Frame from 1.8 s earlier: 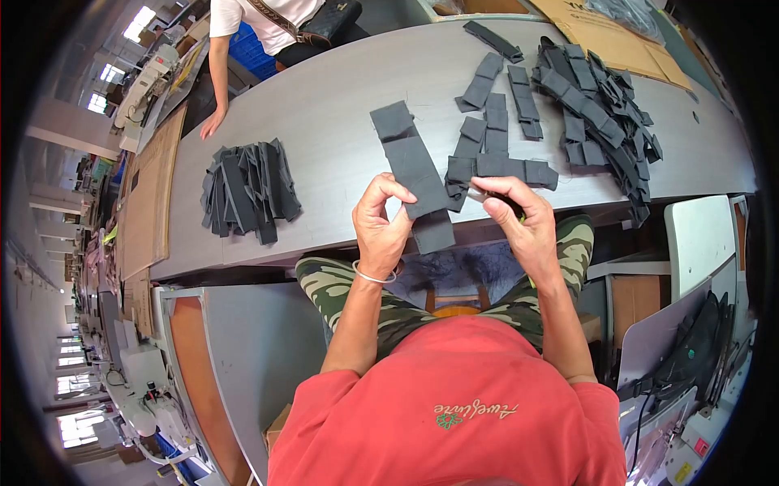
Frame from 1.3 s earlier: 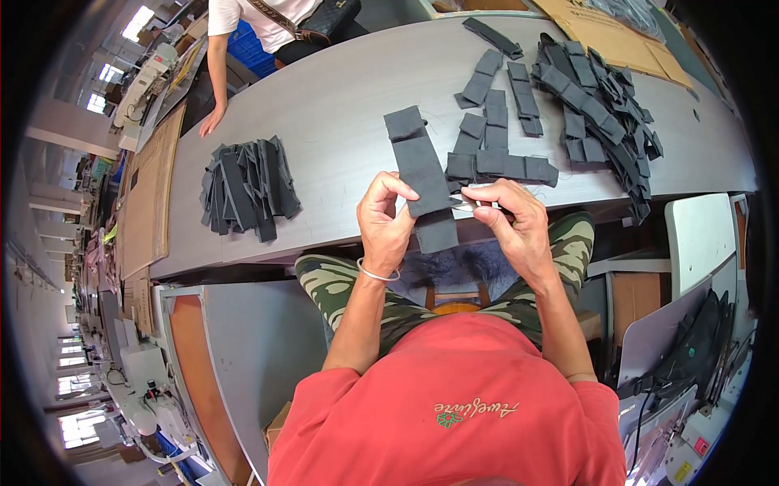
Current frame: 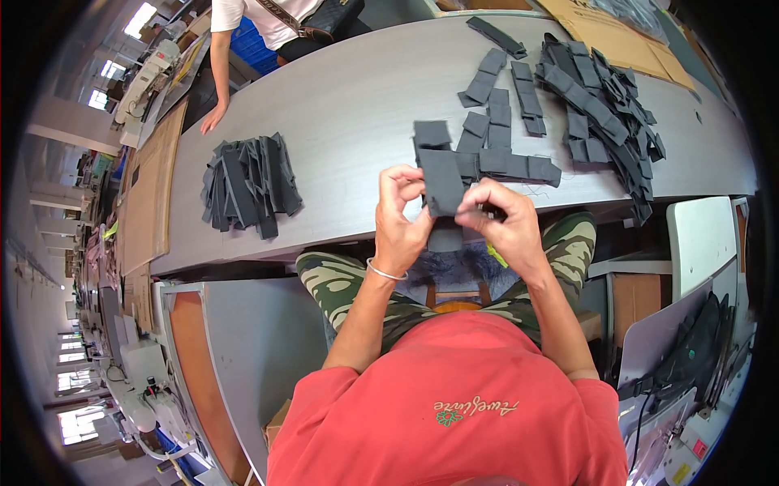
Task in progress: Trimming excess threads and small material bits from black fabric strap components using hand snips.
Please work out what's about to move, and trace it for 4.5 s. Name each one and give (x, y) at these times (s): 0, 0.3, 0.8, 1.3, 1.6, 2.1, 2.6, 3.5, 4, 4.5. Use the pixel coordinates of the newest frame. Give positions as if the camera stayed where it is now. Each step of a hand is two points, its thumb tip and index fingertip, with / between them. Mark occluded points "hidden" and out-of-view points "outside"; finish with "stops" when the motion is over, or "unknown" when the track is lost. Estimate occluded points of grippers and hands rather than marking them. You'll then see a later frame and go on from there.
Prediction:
black fabric strap with sewn loops: (441, 185) (433, 179) (427, 172) (436, 172) (438, 169) (445, 169) (445, 167) (471, 178) (459, 199) (452, 210)
thread snips with neon yellow cord: (489, 213) (476, 229) (483, 198) (473, 190) (474, 188) (456, 195) (458, 192) (501, 167) (492, 184) (546, 180)
left hand: (436, 202)/(420, 179) (428, 189)/(432, 180) (429, 198)/(427, 165) (437, 202)/(440, 179) (444, 201)/(443, 184) (448, 208)/(445, 195) (448, 203)/(447, 191) (468, 224)/(459, 212) (446, 187)/(432, 166) (424, 176)/(434, 194)
right hand: (457, 219)/(461, 208) (462, 234)/(454, 226) (471, 209)/(469, 186) (475, 191)/(471, 178) (474, 193)/(471, 180) (460, 198)/(457, 185) (461, 193)/(458, 181) (478, 167)/(482, 169) (471, 183)/(473, 188) (524, 165)/(518, 171)

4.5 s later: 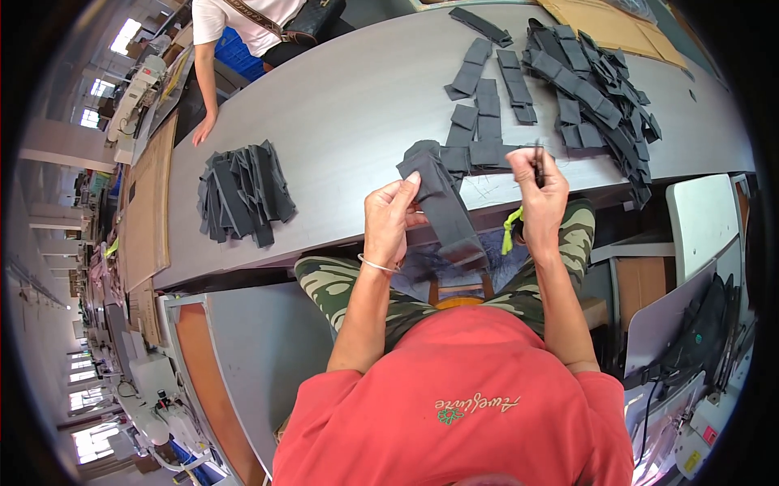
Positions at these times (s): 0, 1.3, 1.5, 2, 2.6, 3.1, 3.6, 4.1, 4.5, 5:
black fabric strap with sewn loops: (443, 207) (462, 218) (466, 228) (459, 207) (449, 215) (446, 212) (447, 217) (449, 224) (453, 225) (443, 223)
thread snips with neon yellow cord: (538, 170) (479, 173) (481, 174) (482, 185) (489, 197) (481, 206) (452, 216) (452, 217) (469, 212) (530, 178)
left hand: (412, 175)/(424, 192) (452, 195)/(443, 227) (448, 192)/(448, 227) (434, 171)/(434, 214) (416, 173)/(432, 204) (420, 173)/(430, 211) (425, 174)/(426, 218) (431, 180)/(431, 221) (431, 179)/(433, 218) (429, 182)/(435, 196)
right hand: (513, 156)/(508, 162) (451, 170)/(457, 169) (452, 175)/(457, 171) (484, 186)/(483, 181) (487, 207)/(484, 185) (476, 211)/(475, 195) (456, 221)/(456, 205) (463, 220)/(458, 209) (462, 212)/(452, 192) (503, 173)/(504, 157)

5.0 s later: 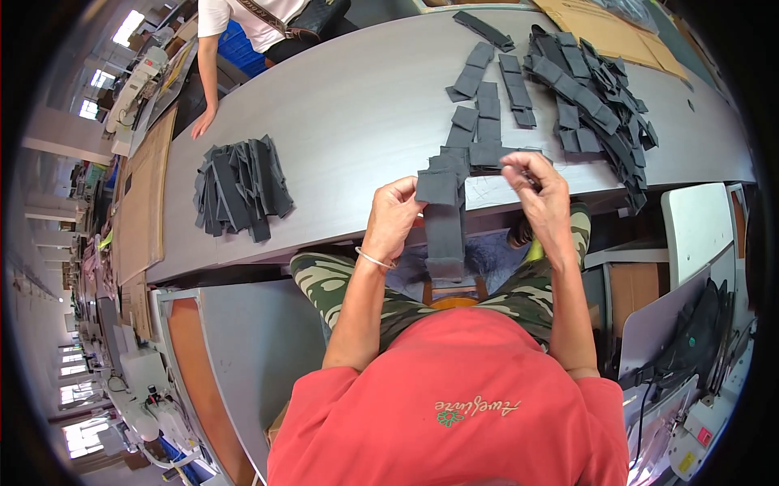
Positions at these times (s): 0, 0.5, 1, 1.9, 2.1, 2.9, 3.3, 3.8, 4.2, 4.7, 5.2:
thread snips with neon yellow cord: (531, 180) (478, 183) (477, 207) (473, 186) (475, 183) (470, 188) (468, 191) (478, 179) (478, 180) (498, 173) (479, 220)
left hand: (431, 180)/(435, 194) (442, 187)/(447, 196) (445, 196)/(442, 181) (447, 196)/(445, 186) (447, 196)/(445, 185) (445, 197)/(444, 186) (445, 201)/(443, 188) (429, 181)/(424, 170) (432, 184)/(426, 172) (444, 203)/(433, 176) (441, 193)/(438, 183)
right hand: (504, 174)/(505, 158) (475, 187)/(472, 177) (465, 213)/(458, 188) (482, 186)/(473, 178) (484, 183)/(475, 176) unknown

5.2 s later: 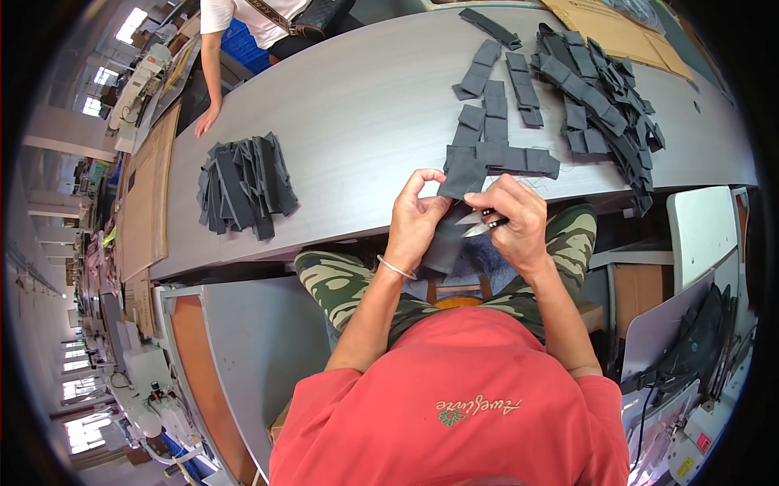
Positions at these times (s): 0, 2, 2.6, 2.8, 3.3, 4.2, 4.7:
black fabric strap with sewn loops: (453, 213) (441, 188) (443, 197) (451, 196) (465, 188) (474, 216) (455, 208)
thread snips with neon yellow cord: (484, 221) (464, 201) (485, 187) (484, 196) (510, 175) (533, 154) (525, 158)
left hand: (446, 193)/(443, 183) (433, 177)/(418, 179) (441, 185)/(431, 185) (451, 189)/(442, 187) (450, 202)/(459, 174) (475, 214)/(456, 169) (471, 212)/(440, 172)
right hand: (487, 210)/(475, 196) (467, 205)/(468, 193) (467, 198)/(470, 166) (456, 201)/(458, 177) (484, 169)/(489, 175) (517, 144)/(506, 164) (501, 162)/(499, 151)

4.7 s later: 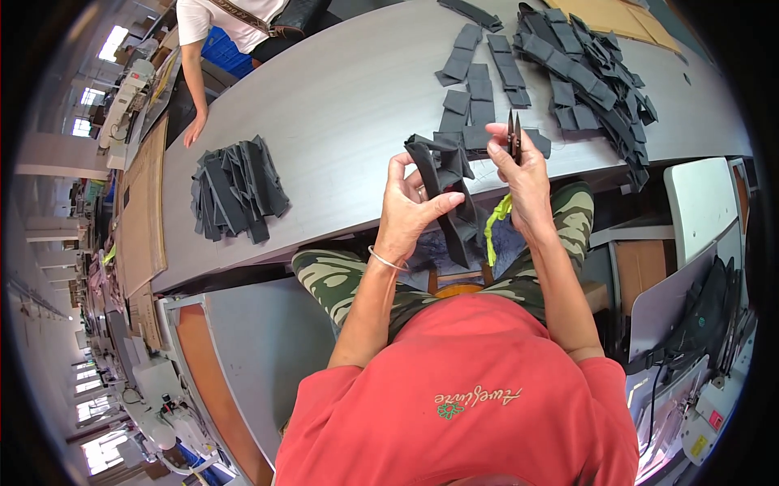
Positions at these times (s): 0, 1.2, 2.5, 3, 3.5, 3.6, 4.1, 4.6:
black fabric strap with sewn loops: (446, 194) (433, 168) (430, 172) (423, 171) (427, 182) (433, 187) (438, 187) (415, 189)
thread snips with neon yellow cord: (514, 139) (481, 168) (464, 149) (481, 171) (460, 163) (458, 168) (453, 165) (525, 127)
left hand: (462, 197)/(428, 159) (438, 184)/(425, 151) (435, 178)/(419, 155) (433, 179)/(416, 154) (449, 203)/(418, 166) (454, 210)/(425, 169) (458, 210)/(432, 163) (410, 165)/(393, 153)
right hand: (489, 144)/(486, 133) (460, 171)/(456, 153) (467, 152)/(460, 136) (457, 178)/(456, 141) (448, 171)/(435, 147) (448, 175)/(439, 149) (456, 171)/(455, 162) (500, 123)/(491, 132)

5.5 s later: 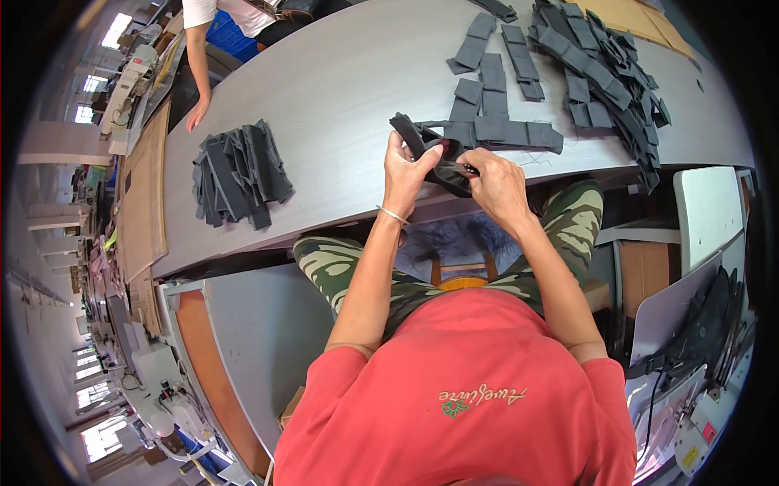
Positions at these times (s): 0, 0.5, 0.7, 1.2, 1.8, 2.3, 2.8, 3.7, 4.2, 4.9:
black fabric strap with sewn loops: (436, 158) (439, 166) (432, 160) (439, 165) (439, 167) (437, 165) (436, 165) (426, 170) (413, 153) (414, 142)
thread snips with neon yellow cord: (466, 169) (514, 173) (498, 182) (480, 177) (473, 175) (478, 175) (466, 165) (479, 158) (486, 175) (505, 166)
left hand: (439, 146)/(421, 131) (454, 154)/(424, 143) (446, 150)/(425, 139) (446, 150)/(432, 143) (445, 152)/(431, 142) (440, 158)/(429, 144) (439, 161)/(429, 144) (403, 145)/(412, 146) (376, 141)/(384, 137) (392, 150)/(365, 117)
right hand: (472, 175)/(463, 164) (503, 176)/(506, 159) (492, 190)/(490, 171) (481, 181)/(480, 173) (476, 178)/(474, 171) (480, 176)/(478, 172) (458, 177)/(459, 174) (470, 162)/(465, 153) (464, 180)/(463, 173) (486, 167)/(482, 163)

